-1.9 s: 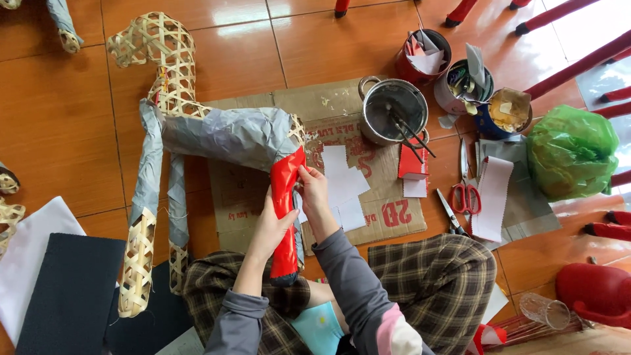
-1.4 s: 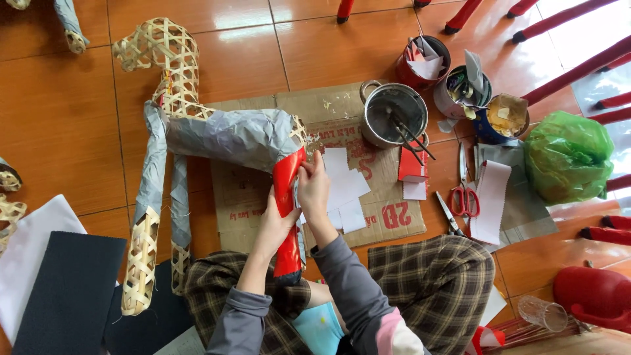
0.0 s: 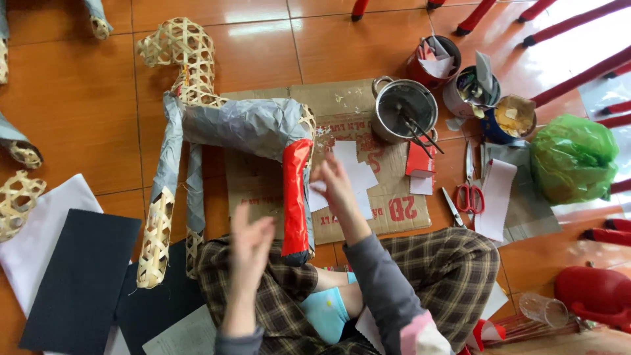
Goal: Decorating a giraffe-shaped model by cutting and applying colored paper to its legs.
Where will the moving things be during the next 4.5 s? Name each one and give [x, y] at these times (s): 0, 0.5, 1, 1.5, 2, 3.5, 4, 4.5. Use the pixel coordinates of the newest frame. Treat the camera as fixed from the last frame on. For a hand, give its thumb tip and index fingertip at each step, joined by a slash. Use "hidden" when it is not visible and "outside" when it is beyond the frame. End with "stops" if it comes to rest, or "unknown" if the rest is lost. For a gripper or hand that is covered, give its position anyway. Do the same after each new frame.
woven bamboo giraffe model with grey and red paper: [242, 126] [263, 110] [304, 84] [297, 85] stops
white paper strip with zigzag edges: [370, 329] [370, 329] [370, 329] [370, 329] [370, 329] [368, 347] [362, 329] [362, 329]
left hand: [259, 226]/[245, 206] [160, 252]/[162, 238] [272, 217]/[270, 216] [279, 238]/[278, 237] [293, 236]/[292, 235] [329, 329]/[335, 311] [269, 272]/[268, 277] [143, 308]/[125, 309]
right hand: [321, 161]/[323, 158] [311, 230]/[306, 201] [472, 207]/[471, 193] [510, 262]/[508, 250] [494, 247]/[499, 248] [483, 260]/[493, 255] [474, 263]/[488, 248] [495, 178]/[507, 169]

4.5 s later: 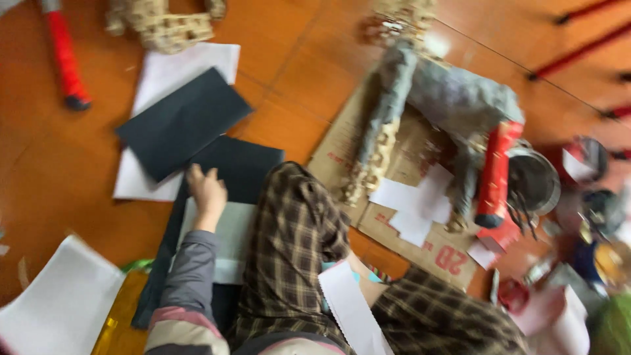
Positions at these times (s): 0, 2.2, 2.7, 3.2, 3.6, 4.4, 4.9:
woven bamboo giraffe model with grey and red paper: [456, 99] [456, 99] [458, 78] [462, 42] stops
folded black paper sheet: [184, 124] [184, 124] [184, 124] [293, 159] [448, 208] [393, 193] [400, 190]
red-handled scissors: [520, 286] [520, 286] [520, 286] [520, 286] [520, 286] [517, 285] [531, 324]
long white and red paper strip: [557, 318] outside stops
right hand: [564, 304]/[584, 305] [564, 285]/[552, 273] [511, 175]/[501, 168] [479, 175]/[451, 167] [465, 237]/[474, 207] [523, 294]/[521, 295] [548, 320]/[566, 319]

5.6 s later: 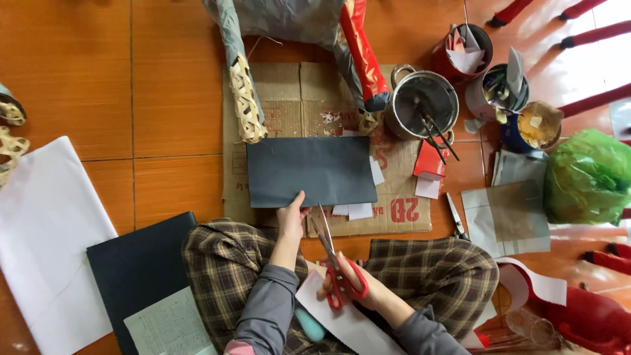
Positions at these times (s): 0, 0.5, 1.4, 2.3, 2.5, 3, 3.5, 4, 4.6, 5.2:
folded black paper sheet: [311, 172] [307, 173] [311, 181] [311, 183] [309, 186] [299, 204] [274, 165] [266, 166] [280, 175] [306, 182]
red-handled scissors: [333, 259] [321, 234] [319, 215] [316, 191] [317, 186] [349, 177] [320, 257] [297, 271] [308, 258] [320, 237]
left hand: [302, 192]/[297, 192] [299, 190]/[295, 193] [306, 197]/[297, 201] [310, 200]/[300, 206] [309, 204]/[298, 209] [243, 201]/[269, 193] [270, 194]/[270, 205] [265, 202]/[257, 181] [265, 208]/[267, 184] [275, 213]/[288, 189]
right hand: [340, 252]/[319, 264] [322, 231]/[313, 248] [317, 213]/[309, 228] [314, 190]/[311, 202] [315, 185]/[313, 196] [325, 205]/[329, 185] [316, 264]/[303, 274] [276, 303]/[278, 304] [293, 283]/[276, 290] [321, 248]/[299, 262]

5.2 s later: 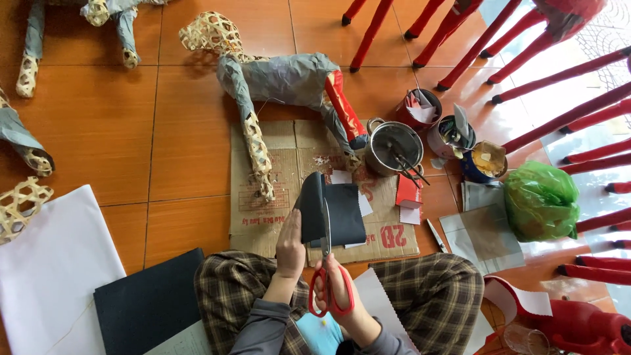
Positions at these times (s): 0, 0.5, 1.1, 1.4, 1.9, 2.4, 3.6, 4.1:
folded black paper sheet: [313, 207] [313, 207] [319, 210] [320, 211] [320, 211] [319, 211] [287, 212] [327, 240]
red-handled scissors: [327, 254] [327, 245] [329, 240] [331, 230] [327, 228] [329, 223] [362, 224] [377, 234]
left hand: [286, 237]/[298, 213] [301, 232]/[299, 213] [298, 230]/[307, 214] [304, 230]/[308, 214] [314, 232]/[306, 216] [303, 237]/[305, 217] [275, 231]/[278, 229] [280, 237]/[290, 228]
right hand: [333, 252]/[314, 268] [341, 240]/[312, 255] [341, 232]/[317, 247] [346, 224]/[319, 238] [340, 222]/[316, 235] [344, 214]/[316, 227] [350, 234]/[348, 231] [354, 255]/[361, 232]

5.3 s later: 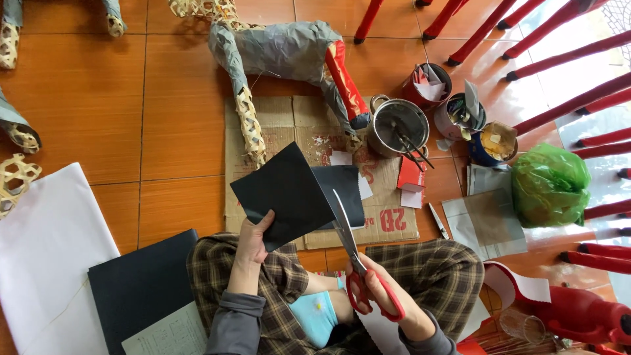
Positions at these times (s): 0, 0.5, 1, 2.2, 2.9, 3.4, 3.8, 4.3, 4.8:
folded black paper sheet: [283, 196] [288, 201] [296, 211] [310, 226] [317, 228] [505, 182] [477, 204] stops
black paper square: [341, 193] [341, 193] [341, 193] [341, 193] [341, 193] [341, 193] [352, 189] [350, 193] [314, 203]
red-handled scissors: [356, 258] [353, 262] [348, 255] [358, 230] [377, 219] [554, 226] [514, 251] [510, 225] [383, 338]
left hand: [271, 211]/[271, 201] [277, 216]/[277, 208] [283, 221]/[282, 210] [297, 231]/[294, 227] [304, 234]/[305, 223] [302, 223]/[300, 216] [328, 184]/[326, 167] [324, 176]/[329, 175] [290, 213]/[287, 204]
right hand: [368, 270]/[349, 280] [362, 269]/[343, 279] [363, 263]/[334, 270] [364, 234]/[338, 252] [362, 241]/[376, 228] [515, 213]/[538, 218] [499, 240]/[501, 247] [491, 234]/[500, 224] [400, 349]/[362, 324]

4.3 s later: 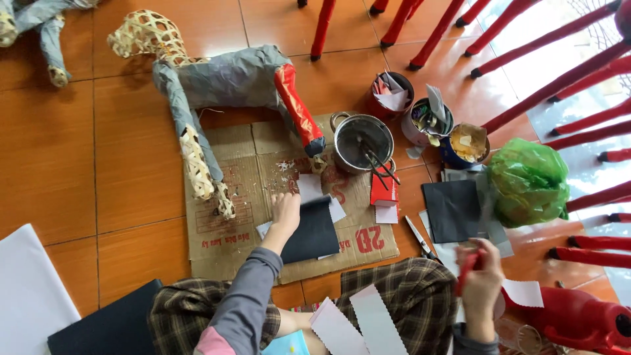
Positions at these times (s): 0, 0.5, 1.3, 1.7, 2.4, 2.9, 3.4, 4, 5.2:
black paper square: [308, 230] [241, 272] [200, 285] [217, 299] [245, 292] [250, 298] [248, 310] [243, 311] [218, 256]
red-handled scissors: [479, 245] outside outside [324, 317] [339, 253] [344, 255] [337, 267] [336, 264] outside
left hand: [289, 207]/[295, 205] [244, 261]/[243, 250] [233, 257]/[232, 239] [239, 276]/[237, 246] [262, 267]/[252, 253] [255, 266]/[248, 250] [244, 254]/[242, 243] [242, 259]/[233, 241] [235, 248]/[241, 238]
right hand: [462, 256]/[469, 245] outside outside [304, 330]/[311, 302] [322, 268]/[328, 257] [323, 272]/[325, 265] [307, 276]/[317, 265] [316, 276]/[327, 270] outside

